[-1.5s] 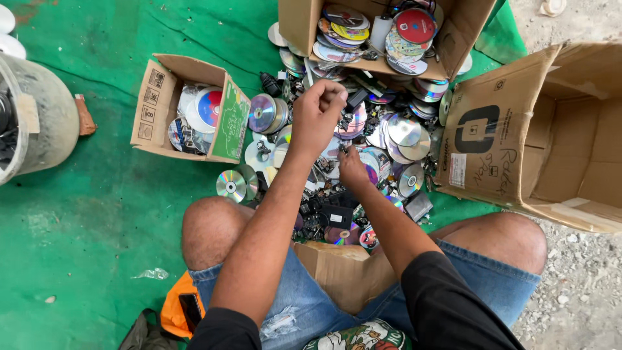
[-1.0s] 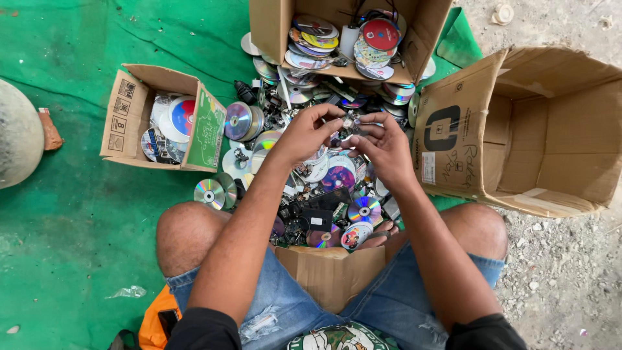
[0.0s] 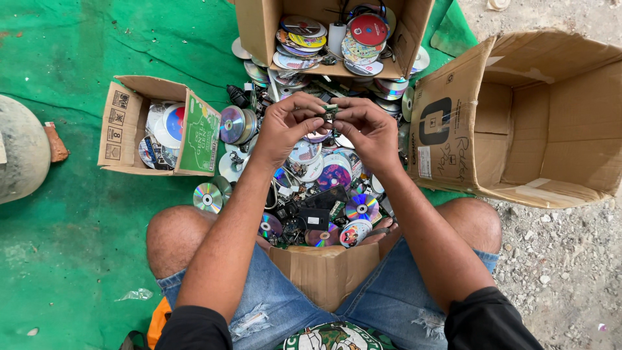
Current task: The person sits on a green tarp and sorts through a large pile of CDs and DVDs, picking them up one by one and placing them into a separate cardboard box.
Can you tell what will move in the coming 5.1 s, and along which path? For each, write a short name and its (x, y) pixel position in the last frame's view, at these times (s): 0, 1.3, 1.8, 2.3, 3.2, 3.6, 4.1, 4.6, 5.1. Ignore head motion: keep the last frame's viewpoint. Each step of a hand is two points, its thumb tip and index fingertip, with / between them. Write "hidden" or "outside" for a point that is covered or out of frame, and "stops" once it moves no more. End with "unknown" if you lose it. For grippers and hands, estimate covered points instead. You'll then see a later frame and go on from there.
small green circuit board: (329, 114) (161, 113) hidden hidden hidden hidden hidden hidden hidden
light blue picture disc: (303, 152) (304, 154) (313, 152) (314, 142) (334, 111) (340, 85) (367, 50) stops
white disc with orange logo: (310, 168) (310, 168) (310, 168) (310, 168) (310, 168) (310, 168) (310, 168) (320, 163) (323, 161)
left hand: (323, 120)/(323, 111) (166, 111)/(160, 112) (262, 100)/(261, 84) (302, 123)/(293, 110) (311, 111)/(315, 109) (301, 116)/(295, 105) (306, 126)/(307, 111) (308, 124)/(309, 112) (305, 119)/(305, 107)
right hand: (332, 122)/(337, 114) (315, 163)/(316, 150) (312, 165)/(305, 155) (306, 156)/(317, 131) (341, 116)/(343, 111) (354, 104)/(355, 98) (360, 93)/(372, 91) (325, 168)/(331, 152) (329, 154)/(332, 147)

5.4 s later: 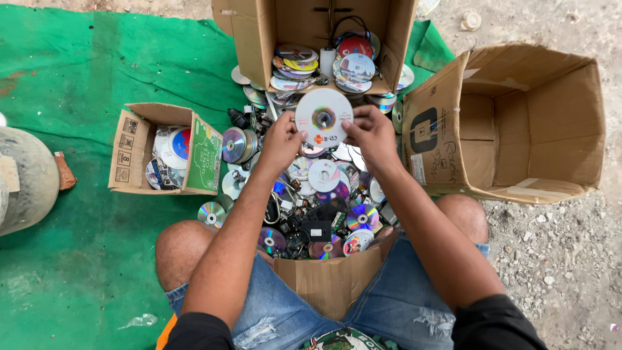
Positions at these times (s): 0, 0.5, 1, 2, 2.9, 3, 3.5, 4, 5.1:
white disc with orange logo: (324, 119) (331, 129) (347, 104) (459, 126) (454, 127) stops
small black electronic component: hidden hidden hidden hidden hidden (287, 184) (312, 134) (326, 123) (321, 118)
left hand: (305, 133)/(305, 122) (301, 121)/(306, 128) (292, 117)/(288, 109) (298, 146)/(297, 142) (287, 115)/(288, 110) (282, 111)/(283, 106) (303, 130)/(302, 112) (316, 127)/(319, 116) (314, 122)/(312, 104)
right hand: (341, 122)/(349, 113) (352, 130)/(346, 132) (352, 118)/(360, 103) (444, 139)/(454, 134) (295, 187)/(286, 179) (292, 194)/(287, 187) (319, 132)/(316, 135) (341, 125)/(329, 125) (324, 134)/(324, 107)

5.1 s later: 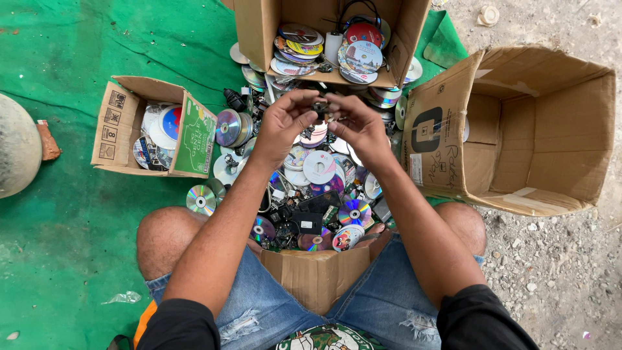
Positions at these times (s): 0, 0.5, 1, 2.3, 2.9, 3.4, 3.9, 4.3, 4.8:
white LG disc with pink edge: (320, 167) (320, 167) (320, 167) (332, 111) (321, 93) (146, 108) (165, 118) stops
left hand: (316, 113)/(316, 92) (299, 108)/(292, 107) (273, 83)/(273, 88) (308, 110)/(319, 109) (299, 101)/(299, 104) (127, 117)/(123, 124) (124, 106)/(104, 106) (194, 68)/(188, 43) (285, 104)/(288, 92)
right hand: (326, 126)/(328, 97) (328, 110)/(324, 113) (329, 100)/(329, 95) (358, 115)/(359, 115) (359, 101)/(355, 89) (327, 129)/(322, 126) (293, 173)/(289, 168) (273, 201)/(262, 184) (310, 172)/(312, 170)

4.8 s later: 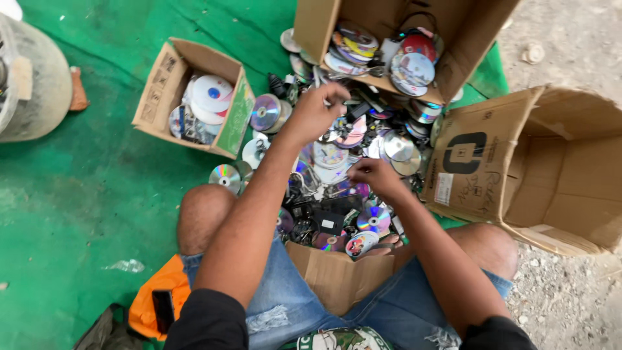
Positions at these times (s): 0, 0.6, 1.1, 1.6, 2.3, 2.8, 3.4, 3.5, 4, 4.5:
short white cable: (348, 177) (388, 121) (363, 130) (373, 88) hidden hidden hidden hidden hidden hidden
curved grey cable: hidden hidden hidden hidden hidden (298, 176) (402, 102) (404, 101) (413, 146) (481, 98)
left hand: (345, 106)/(351, 95) (376, 118)/(382, 115) (358, 111)/(376, 108) (343, 99)/(342, 91) (347, 94)/(345, 86) (350, 93)/(347, 84) (373, 120)/(380, 121) (375, 120)/(381, 119) (388, 123)/(397, 126) (372, 115)/(376, 105)
right hand: (345, 177)/(348, 175) (408, 125)/(405, 121) (376, 141)/(376, 133) (386, 83)/(383, 86) (300, 190)/(292, 174) (297, 181)/(294, 179) (400, 129)/(406, 121) (400, 129)/(408, 121) (427, 124)/(427, 122) (477, 113)/(484, 108)

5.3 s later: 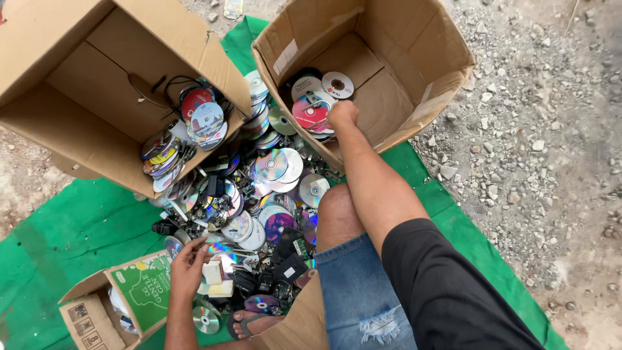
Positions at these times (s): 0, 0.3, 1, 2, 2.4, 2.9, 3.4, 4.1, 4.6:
small white and metal connector part: hidden hidden (234, 248) (169, 249) (161, 239) (139, 229) (178, 203) (185, 144) (185, 144)
left hand: (206, 247)/(207, 238) (191, 252)/(192, 243) (134, 252)/(131, 245) (165, 246)/(172, 235) (154, 237)/(162, 235) (153, 245)/(142, 241) (142, 242)/(125, 230) (116, 242)/(113, 238) (130, 237)/(127, 233)
right hand: (331, 121)/(333, 118) (323, 76)/(332, 61) (248, 246)/(244, 249) (186, 239)/(177, 231) (164, 218)/(171, 223) (167, 224)/(166, 218) (192, 208)/(194, 193) (216, 171)/(214, 165) (246, 231)/(238, 226)

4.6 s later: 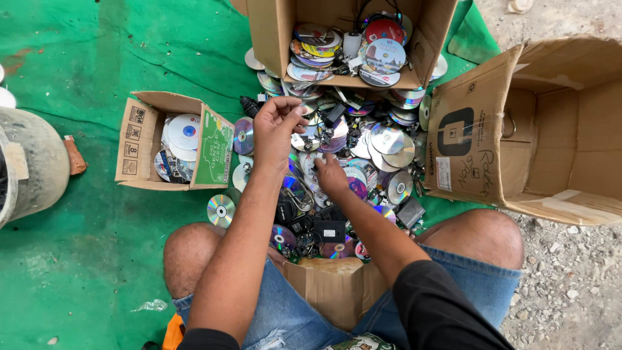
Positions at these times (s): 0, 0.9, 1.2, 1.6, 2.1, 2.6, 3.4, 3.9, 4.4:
small dark circuit piece: (319, 161) (354, 123) (354, 126) (342, 124) (214, 107) (184, 138) hidden hidden hidden
colourful cartoon disc: (319, 166) (319, 166) (319, 166) (319, 166) (319, 166) (319, 166) (317, 162) (334, 156) (351, 126)
left hand: (301, 107)/(300, 102) (342, 129)/(348, 115) (344, 134)/(345, 125) (331, 120)/(337, 117) (233, 107)/(227, 105) (166, 132)/(169, 133) (232, 101)/(219, 99) (282, 119)/(279, 105) (330, 133)/(330, 131)
right hand: (319, 172)/(317, 164) (359, 128)/(367, 107) (367, 118)/(362, 129) (352, 125)/(352, 110) (337, 143)/(331, 135) (329, 173)/(322, 165) (319, 175)/(328, 160) (344, 154)/(347, 144) (375, 128)/(377, 112)

